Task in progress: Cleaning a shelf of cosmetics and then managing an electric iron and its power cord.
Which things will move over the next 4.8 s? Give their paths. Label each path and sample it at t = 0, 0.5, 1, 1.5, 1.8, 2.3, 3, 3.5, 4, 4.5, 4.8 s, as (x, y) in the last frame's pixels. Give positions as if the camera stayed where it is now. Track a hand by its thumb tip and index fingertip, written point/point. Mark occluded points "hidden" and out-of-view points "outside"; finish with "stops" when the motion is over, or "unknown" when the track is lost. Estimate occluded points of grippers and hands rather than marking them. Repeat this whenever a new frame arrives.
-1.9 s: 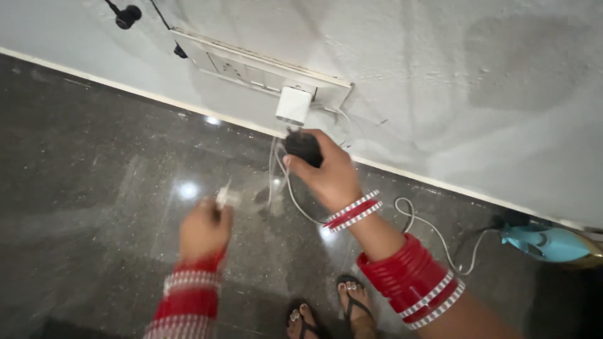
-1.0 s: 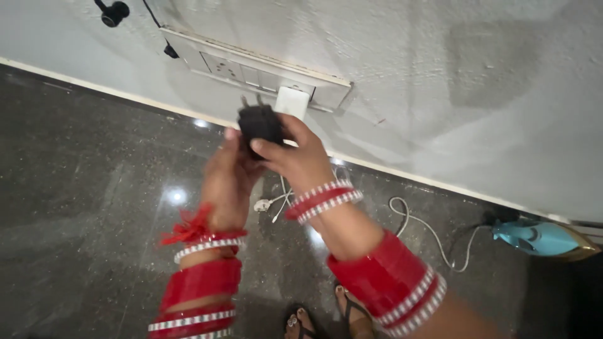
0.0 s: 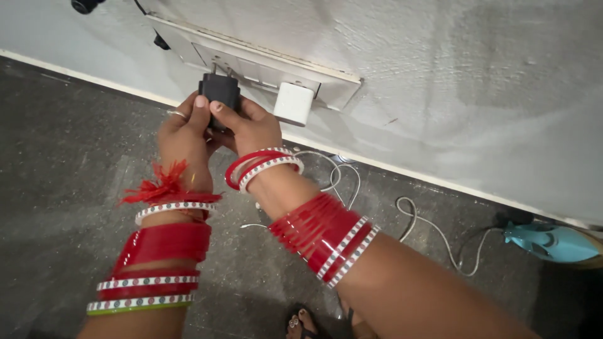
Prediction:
black charger adapter: (220, 94) (215, 76) (206, 92) stops
thin white USB cable: (354, 196) (354, 196) (354, 196) (354, 196) (354, 196) (354, 196) (354, 196) (354, 196) (368, 250) (311, 217) (302, 206)
left hand: (199, 97)/(203, 91) (188, 72)/(198, 81) (290, 186)/(282, 139) (293, 193)/(284, 168) (288, 166)/(266, 124) (292, 157)/(272, 108) (293, 225)/(288, 212) (316, 236)/(321, 216) (310, 234)/(313, 217) (135, 166)/(123, 173) (82, 164)/(116, 177)
right hand: (218, 100)/(219, 95) (203, 84)/(214, 90) (338, 197)/(338, 189) (312, 149)/(313, 122) (305, 163)/(296, 125) (358, 183)/(350, 170) (328, 236)/(332, 226) (321, 241)/(322, 233) (317, 238)/(321, 223) (408, 194)/(402, 188) (427, 186)/(417, 172)

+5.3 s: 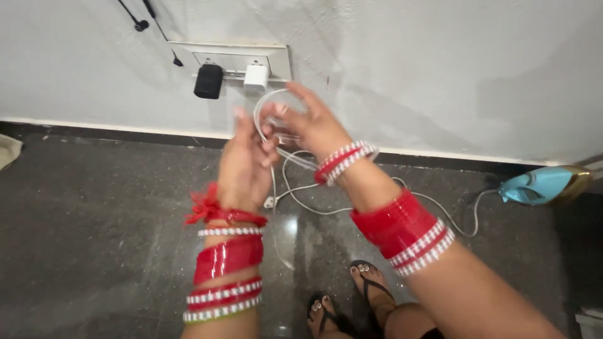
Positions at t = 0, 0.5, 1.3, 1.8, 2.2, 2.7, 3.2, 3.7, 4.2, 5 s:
thin white USB cable: (261, 132) (239, 159) (276, 151) (259, 149) (229, 129) (230, 134) (230, 133) (225, 132) (232, 139) (215, 77)
left hand: (246, 116)/(268, 109) (214, 122)/(219, 110) (249, 136)/(258, 128) (247, 154)/(249, 154) (242, 133)/(220, 135) (245, 136)/(222, 138) (244, 137)/(224, 136) (230, 149)/(224, 141) (227, 136)/(224, 128) (184, 75)/(184, 75)
right hand: (281, 112)/(284, 91) (264, 122)/(253, 107) (291, 78)/(284, 74) (264, 112)/(261, 113) (253, 96)/(253, 100) (252, 101)/(253, 104) (251, 93)/(249, 98) (252, 92)/(249, 94) (261, 129)/(258, 139) (279, 85)/(284, 85)

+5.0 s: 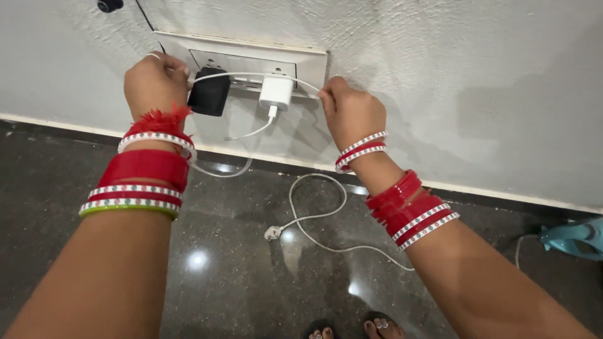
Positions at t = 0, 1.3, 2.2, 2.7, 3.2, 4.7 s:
thin white USB cable: (231, 75) (204, 153) hidden hidden hidden hidden
braided iron power cord with plug: (353, 249) (353, 249) (353, 249) (353, 249) (404, 257) (523, 228)
left hand: (186, 68)/(186, 69) (347, 209)/(364, 206) (445, 249)/(421, 230) (376, 231)/(358, 205) (471, 265)/(469, 257) (577, 249)/(584, 231)
right hand: (318, 93)/(325, 94) (464, 148)/(442, 147) (591, 244)/(568, 241) (503, 257)/(516, 235) (488, 261)/(499, 249) (564, 256)/(573, 263)

